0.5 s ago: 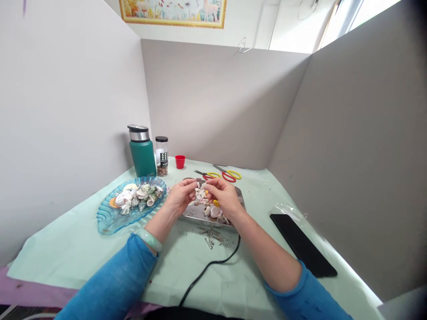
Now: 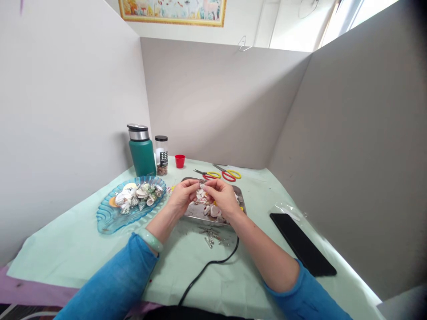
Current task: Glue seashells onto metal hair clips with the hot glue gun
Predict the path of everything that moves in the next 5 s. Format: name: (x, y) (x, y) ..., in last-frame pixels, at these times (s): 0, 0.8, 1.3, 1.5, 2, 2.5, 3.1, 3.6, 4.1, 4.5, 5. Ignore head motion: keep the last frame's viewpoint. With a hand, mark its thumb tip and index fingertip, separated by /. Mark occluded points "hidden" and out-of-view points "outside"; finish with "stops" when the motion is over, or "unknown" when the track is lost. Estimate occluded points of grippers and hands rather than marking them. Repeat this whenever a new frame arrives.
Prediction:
metal hair clip: (201, 183) (203, 185) (200, 184) (196, 181) (189, 175) (185, 172) (190, 176) (198, 182) stops
left hand: (202, 184)/(199, 184) (204, 186)/(201, 186) (202, 186)/(200, 184) (198, 184)/(195, 181) (192, 179)/(189, 177) (188, 177)/(185, 174) (193, 180)/(191, 177) (201, 185)/(197, 183) stops
right hand: (203, 186)/(206, 187) (203, 188)/(208, 189) (210, 181)/(210, 188) (212, 183)/(211, 186) (205, 200)/(202, 200) (206, 203)/(201, 202) (203, 185)/(201, 184) (208, 183)/(209, 187) (207, 184)/(209, 189) (206, 185)/(208, 190) (207, 185)/(206, 186)

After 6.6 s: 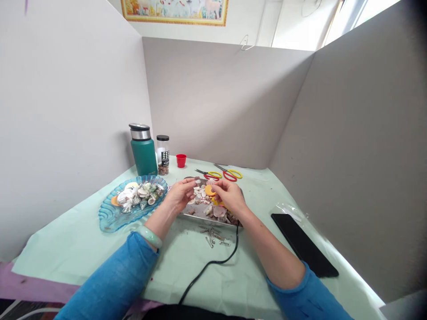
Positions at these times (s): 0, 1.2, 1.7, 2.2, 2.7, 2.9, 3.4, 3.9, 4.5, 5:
metal hair clip: (197, 180) (190, 175) (185, 172) (199, 183) (202, 183) stops
left hand: (200, 183)/(197, 180) (193, 180)/(191, 177) (188, 177)/(187, 173) (202, 184)/(198, 182) (204, 185)/(200, 183) stops
right hand: (213, 186)/(213, 189) (193, 213)/(191, 212) (207, 189)/(203, 187) (208, 187)/(207, 187) (206, 186)/(207, 188) (206, 186)/(208, 189) (205, 187)/(208, 190) stops

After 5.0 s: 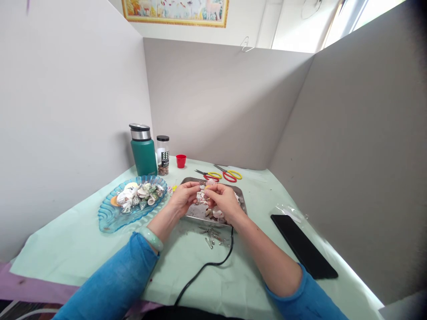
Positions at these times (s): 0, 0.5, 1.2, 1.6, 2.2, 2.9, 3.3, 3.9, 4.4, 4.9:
yellow hot glue gun: (215, 199) (215, 199) (215, 199) (215, 199) (215, 199) (215, 199) (215, 199) (215, 199) (222, 199) (231, 182)
metal hair clip: (202, 186) (196, 181) (199, 183) (203, 183) (203, 183) (208, 186) (208, 186) (209, 188) (199, 180) (193, 176)
small pale seashell: (204, 189) (208, 188) (215, 187) (210, 189) (211, 189) (211, 188) (211, 188) (211, 188) hidden hidden
left hand: (203, 186)/(200, 185) (198, 182)/(195, 180) (200, 182)/(198, 181) (204, 183)/(201, 185) (205, 184)/(201, 185) (209, 188)/(206, 183) (208, 187)/(207, 186) (210, 189)/(208, 187) (201, 180)/(196, 179) (195, 178)/(194, 176)
right hand: (205, 191)/(207, 192) (210, 190)/(208, 193) (218, 187)/(214, 189) (214, 189)/(211, 187) (214, 190)/(212, 188) (215, 188)/(212, 191) (216, 189)/(211, 189) (217, 189)/(212, 188) (222, 206)/(228, 198) (223, 187)/(223, 181)

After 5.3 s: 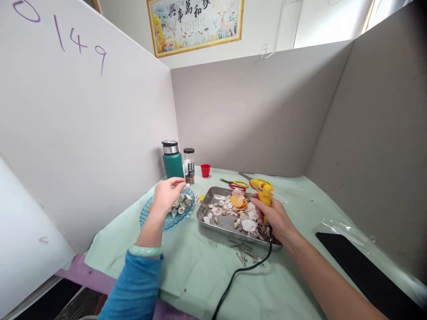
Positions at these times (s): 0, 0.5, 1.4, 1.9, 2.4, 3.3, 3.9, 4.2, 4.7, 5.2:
yellow hot glue gun: (264, 194) (264, 191) (263, 192) (264, 190) (255, 198) (252, 202) stops
metal hair clip: (186, 182) (186, 182) (213, 186) (231, 188) (223, 190) (221, 189) (221, 189) stops
left hand: (185, 184)/(185, 182) (184, 184)/(185, 184) (232, 246)/(230, 250) (232, 193)/(229, 192) (223, 193)/(223, 189) (222, 192)/(221, 188) (224, 192)/(222, 190) stops
right hand: (252, 199)/(252, 197) (252, 198)/(253, 196) (252, 199)/(253, 197) (257, 196)/(247, 197) (251, 205)/(244, 211) (245, 209)/(247, 220) stops

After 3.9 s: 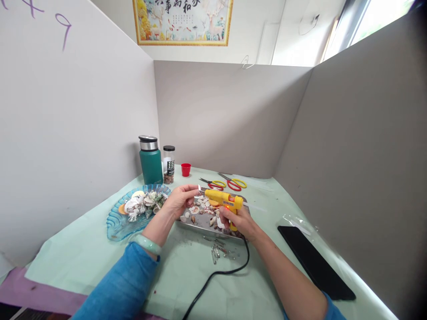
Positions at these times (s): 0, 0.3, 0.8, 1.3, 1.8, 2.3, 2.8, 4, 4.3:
yellow hot glue gun: (226, 201) (228, 199) (226, 201) (227, 200) (224, 202) (226, 200) (222, 203) (224, 215) (224, 215)
right hand: (219, 208)/(221, 216) (220, 207)/(221, 215) (218, 208)/(219, 215) (219, 207)/(222, 215) (216, 210)/(219, 217) (218, 208)/(219, 214) (215, 211)/(219, 218) (207, 189)/(207, 188) (208, 187)/(210, 188)

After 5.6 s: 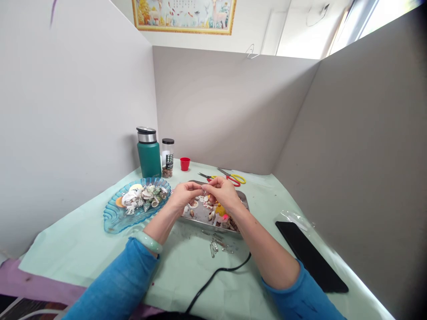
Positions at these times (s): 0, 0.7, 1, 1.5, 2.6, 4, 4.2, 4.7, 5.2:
metal hair clip: (204, 188) (192, 175) (191, 174) (199, 186) (205, 190) (201, 185) stops
left hand: (206, 192)/(204, 191) (193, 181)/(192, 177) (194, 181)/(192, 177) (201, 187)/(200, 184) (206, 190)/(202, 189) (203, 187)/(200, 186) stops
right hand: (203, 186)/(209, 187) (198, 205)/(195, 206) (193, 215)/(195, 212) (210, 188)/(211, 185) (209, 192)/(209, 193) (225, 186)/(223, 188) (231, 188)/(229, 191) (227, 194)/(225, 197) (226, 196)/(225, 199)

